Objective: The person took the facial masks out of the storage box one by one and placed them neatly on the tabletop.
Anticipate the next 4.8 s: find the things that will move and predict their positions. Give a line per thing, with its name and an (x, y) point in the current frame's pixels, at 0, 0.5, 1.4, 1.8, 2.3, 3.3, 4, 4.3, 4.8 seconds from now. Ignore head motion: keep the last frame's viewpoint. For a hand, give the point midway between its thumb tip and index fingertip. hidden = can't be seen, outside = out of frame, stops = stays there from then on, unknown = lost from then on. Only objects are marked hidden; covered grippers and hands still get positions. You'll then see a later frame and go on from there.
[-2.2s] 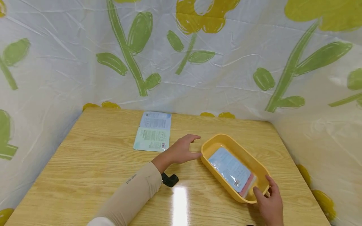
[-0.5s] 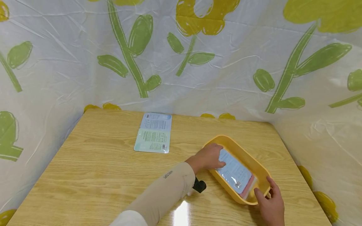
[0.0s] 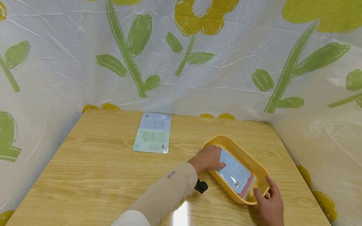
light blue facial mask packet: (232, 170) (232, 170) (235, 174) (236, 176) stops
left hand: (228, 161) (225, 166) (229, 163) (231, 162) (230, 166) (240, 163) (243, 169) stops

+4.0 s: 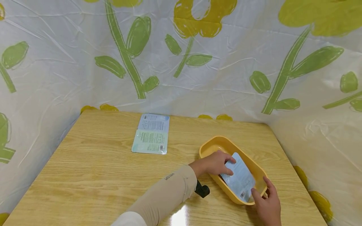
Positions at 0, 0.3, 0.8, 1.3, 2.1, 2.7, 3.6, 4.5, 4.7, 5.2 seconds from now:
light blue facial mask packet: (237, 176) (236, 177) (236, 177) (238, 173) (233, 166) (220, 159) (195, 152) (169, 151) (165, 152) (155, 156)
left hand: (241, 169) (242, 171) (241, 170) (240, 165) (233, 157) (217, 153) (192, 145) (168, 146) (163, 147) (153, 151)

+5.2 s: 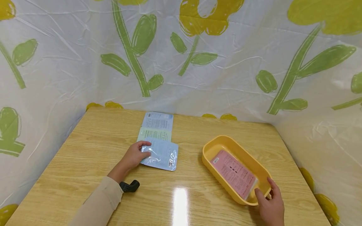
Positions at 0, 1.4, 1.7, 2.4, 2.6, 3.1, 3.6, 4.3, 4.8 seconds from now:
light blue facial mask packet: (158, 154) (149, 164) stops
left hand: (156, 149) (146, 160) (147, 162) (145, 158) (145, 158) (144, 159) (151, 157) (217, 156) (234, 159)

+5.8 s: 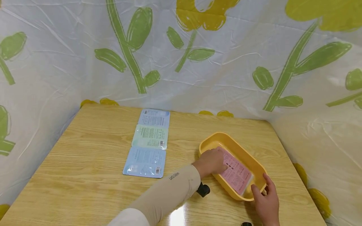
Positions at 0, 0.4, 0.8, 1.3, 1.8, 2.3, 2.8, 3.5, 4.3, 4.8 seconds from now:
pink facial mask packet: (232, 171) (232, 170) (233, 171) (234, 171) (232, 169) (232, 168) (230, 164) (226, 154) (212, 136) (201, 127)
left hand: (229, 162) (226, 167) (226, 163) (227, 161) (225, 154) (227, 152) (232, 153) (229, 143) (215, 128) (203, 119)

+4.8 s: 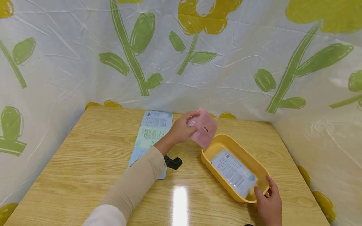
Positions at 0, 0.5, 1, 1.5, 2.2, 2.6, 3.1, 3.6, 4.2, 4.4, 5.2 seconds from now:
pink facial mask packet: (203, 129) (181, 118) (159, 113) (142, 110) (124, 111) (122, 112) (123, 114) (124, 115) stops
left hand: (205, 121) (182, 111) (159, 107) (140, 105) (121, 105) (117, 106) (118, 111) (122, 115) (124, 119) (125, 119) (145, 113)

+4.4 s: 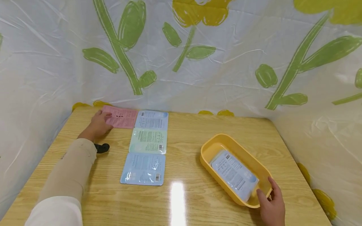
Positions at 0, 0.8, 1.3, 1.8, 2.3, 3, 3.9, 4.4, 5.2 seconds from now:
left hand: (117, 120) (138, 114) (163, 115) (192, 126) (219, 142) (238, 164) (233, 168) (241, 166) (241, 162)

